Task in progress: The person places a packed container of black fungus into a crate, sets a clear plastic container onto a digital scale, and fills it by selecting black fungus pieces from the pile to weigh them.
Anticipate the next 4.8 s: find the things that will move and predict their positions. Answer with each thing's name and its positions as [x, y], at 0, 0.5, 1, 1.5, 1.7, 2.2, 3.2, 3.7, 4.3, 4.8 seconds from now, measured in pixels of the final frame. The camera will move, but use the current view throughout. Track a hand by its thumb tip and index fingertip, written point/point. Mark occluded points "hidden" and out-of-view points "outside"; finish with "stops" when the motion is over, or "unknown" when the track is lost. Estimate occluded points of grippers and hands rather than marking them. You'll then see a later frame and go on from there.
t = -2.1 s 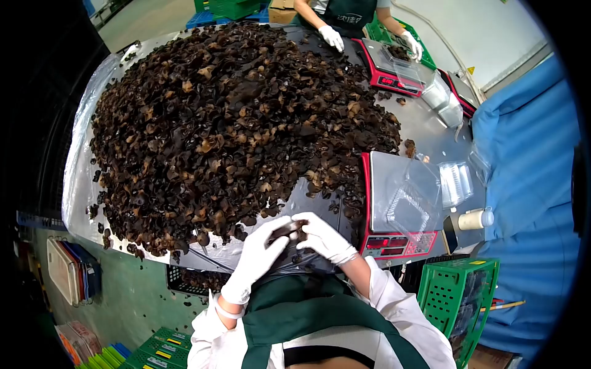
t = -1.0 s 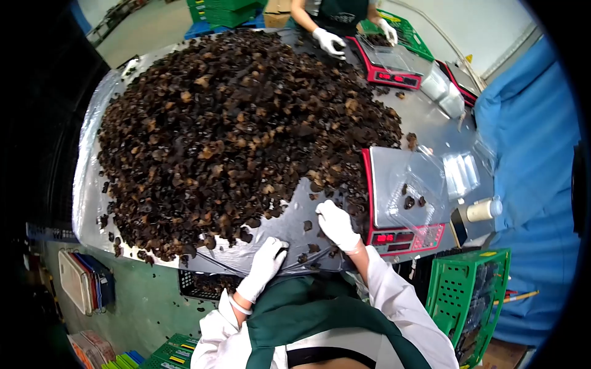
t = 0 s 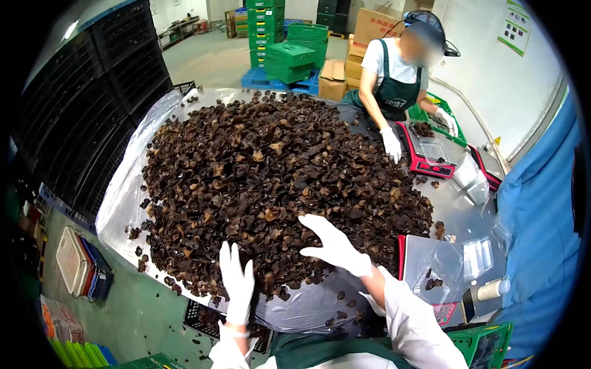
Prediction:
handful of black fungus: hidden hidden hidden hidden hidden hidden [328, 291] [319, 294] [345, 295] [334, 293]
left hand: [249, 262]/[234, 245] [282, 248]/[267, 230] [338, 283]/[344, 268] [318, 304]/[319, 291] [311, 324]/[314, 313] [327, 307]/[324, 296] [262, 309]/[260, 301] [305, 325]/[305, 314] [301, 298]/[308, 294] [329, 306]/[328, 292]
right hand: [302, 251]/[301, 219] [289, 253]/[275, 221] [339, 278]/[349, 251] [331, 297]/[332, 273] [335, 320]/[331, 307] [329, 295]/[333, 289] [337, 287]/[333, 284] [320, 301]/[321, 288] [361, 283]/[341, 279] [350, 283]/[333, 280]

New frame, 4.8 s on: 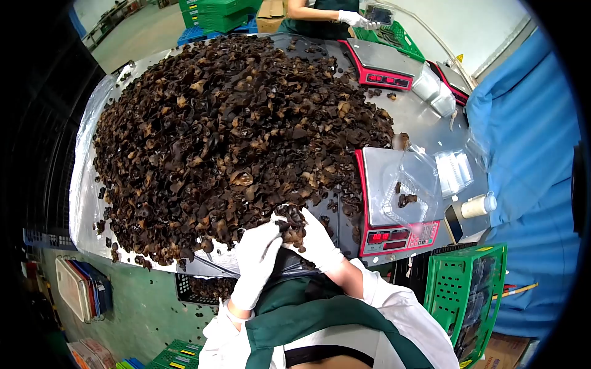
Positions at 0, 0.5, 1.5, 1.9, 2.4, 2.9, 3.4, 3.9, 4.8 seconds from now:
handful of black fungus: [293, 226] [289, 225] [417, 197] [411, 201] stops
handful of black fungus: hidden hidden hidden hidden hidden hidden hidden [301, 243] [321, 227]
handful of black fungus: hidden hidden hidden hidden hidden hidden hidden [274, 253] [274, 234]
left hand: [281, 241]/[274, 225] [284, 245]/[284, 235] [210, 288]/[204, 285] [308, 265]/[309, 249] [275, 254]/[271, 250] [260, 258]/[247, 245] [277, 261]/[271, 248] [280, 261]/[276, 241] [258, 225]/[266, 220]
right hand: [304, 211]/[284, 210] [296, 213]/[289, 210] [423, 196]/[430, 183] [318, 247]/[322, 225] [325, 232]/[326, 228] [326, 251]/[325, 246] [308, 242]/[301, 227] [300, 252]/[297, 241] [329, 216]/[315, 214]

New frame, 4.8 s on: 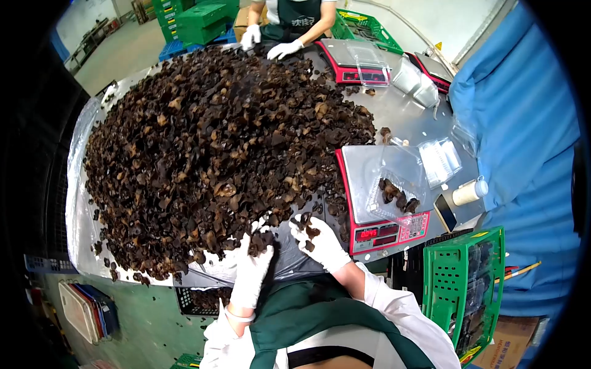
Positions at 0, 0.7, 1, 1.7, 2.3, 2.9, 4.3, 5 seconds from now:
handful of black fungus: [307, 230] [413, 195] [401, 196] hidden hidden hidden hidden hidden
handful of black fungus: [260, 241] [406, 195] [399, 199] hidden hidden hidden hidden hidden
handful of black fungus: hidden hidden hidden hidden hidden [270, 245] [298, 228] [323, 207]
handful of black fungus: hidden hidden hidden hidden hidden [251, 261] [249, 246] [281, 226]
left hand: [243, 233]/[251, 228] [403, 188]/[403, 176] [305, 236]/[303, 233] [219, 222]/[205, 207] [236, 244]/[239, 236] [189, 301]/[175, 291] [248, 243]/[247, 229] [265, 223]/[279, 209]
right hand: [313, 218]/[299, 218] [422, 189]/[419, 182] [421, 196]/[419, 190] [237, 219]/[217, 184] [282, 254]/[269, 241] [281, 260]/[275, 229] [299, 208]/[284, 210] [338, 202]/[323, 190]

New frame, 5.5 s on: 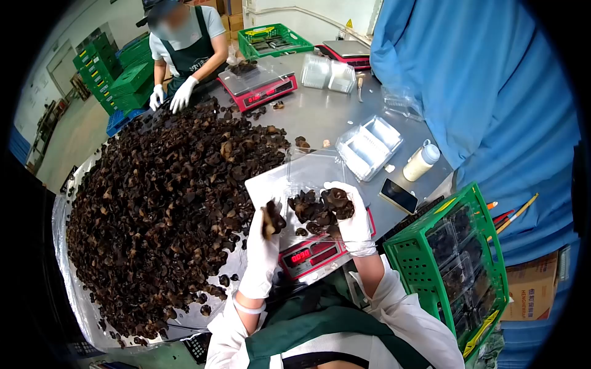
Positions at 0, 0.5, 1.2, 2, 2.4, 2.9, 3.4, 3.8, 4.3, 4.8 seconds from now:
handful of black fungus: [337, 203] [322, 208] hidden hidden hidden hidden hidden hidden hidden hidden
handful of black fungus: [272, 220] [297, 220] hidden hidden hidden hidden hidden hidden hidden hidden
left hand: [256, 213]/[268, 202] [219, 248]/[230, 239] [228, 307]/[220, 304] [179, 322]/[179, 317] [195, 297]/[190, 291] [194, 310]/[189, 304] [167, 347]/[158, 342] [187, 304]/[171, 295] [194, 314]/[192, 305] [195, 296]/[191, 290]
right hand: [348, 194]/[333, 186] [366, 196]/[355, 194] [257, 289]/[253, 281] [217, 292]/[214, 282] [236, 275]/[237, 275] [208, 273]/[206, 264] [205, 310]/[201, 304] [188, 294]/[173, 287] [222, 279]/[218, 272] [223, 255]/[215, 258]

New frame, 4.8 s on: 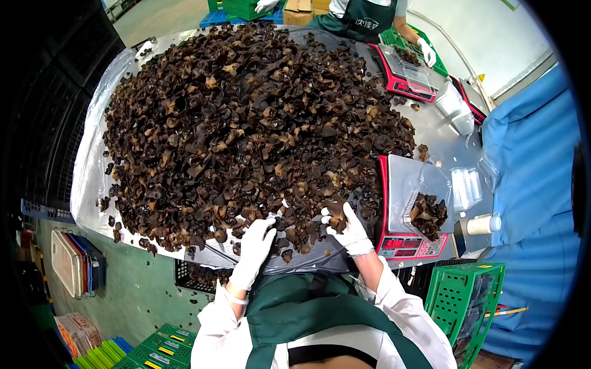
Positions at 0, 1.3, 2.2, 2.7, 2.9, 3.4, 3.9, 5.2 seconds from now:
handful of black fungus: [336, 218] [309, 229] [306, 219] [293, 215] [300, 214] [307, 215] [315, 220] [456, 220]
left hand: [274, 231]/[272, 223] [282, 213]/[277, 205] [213, 180]/[197, 178] [258, 198]/[252, 188] [173, 168]/[160, 156] [152, 195]/[144, 185] [162, 184]/[156, 188] [426, 204]/[426, 191]
right hand: [342, 207]/[329, 205] [312, 217]/[301, 209] [322, 201]/[300, 201] [299, 199]/[287, 202] [306, 198]/[294, 201] [315, 198]/[304, 202] [324, 200]/[309, 203] [464, 220]/[458, 208]

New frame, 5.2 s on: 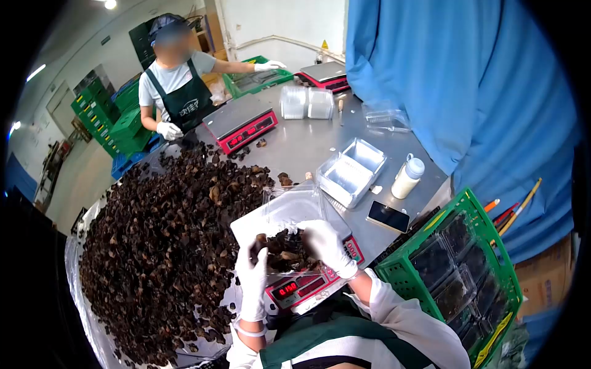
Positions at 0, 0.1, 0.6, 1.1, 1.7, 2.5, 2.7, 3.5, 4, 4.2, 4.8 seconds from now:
clear plastic clamshell container: [292, 231] [292, 231] [292, 231] [292, 231] [292, 231] [292, 231] [292, 231] [292, 231] [292, 231] [292, 231] [282, 249]
left hand: [264, 250]/[255, 240] [245, 260]/[237, 251] [265, 269]/[256, 258] [242, 271]/[242, 264] [196, 325]/[195, 316] outside [178, 348]/[171, 344] [262, 262]/[253, 246] [219, 263]/[216, 258] [207, 272]/[204, 268] [251, 274]/[254, 264]
right hand: [308, 238]/[302, 227] [328, 225]/[318, 219] [304, 258]/[303, 243] [323, 247]/[322, 236] [289, 252]/[291, 247] [284, 241]/[287, 239] [247, 257]/[239, 245] [319, 221]/[319, 207] [329, 230]/[324, 223] [324, 227]/[322, 218] [324, 231]/[317, 224]

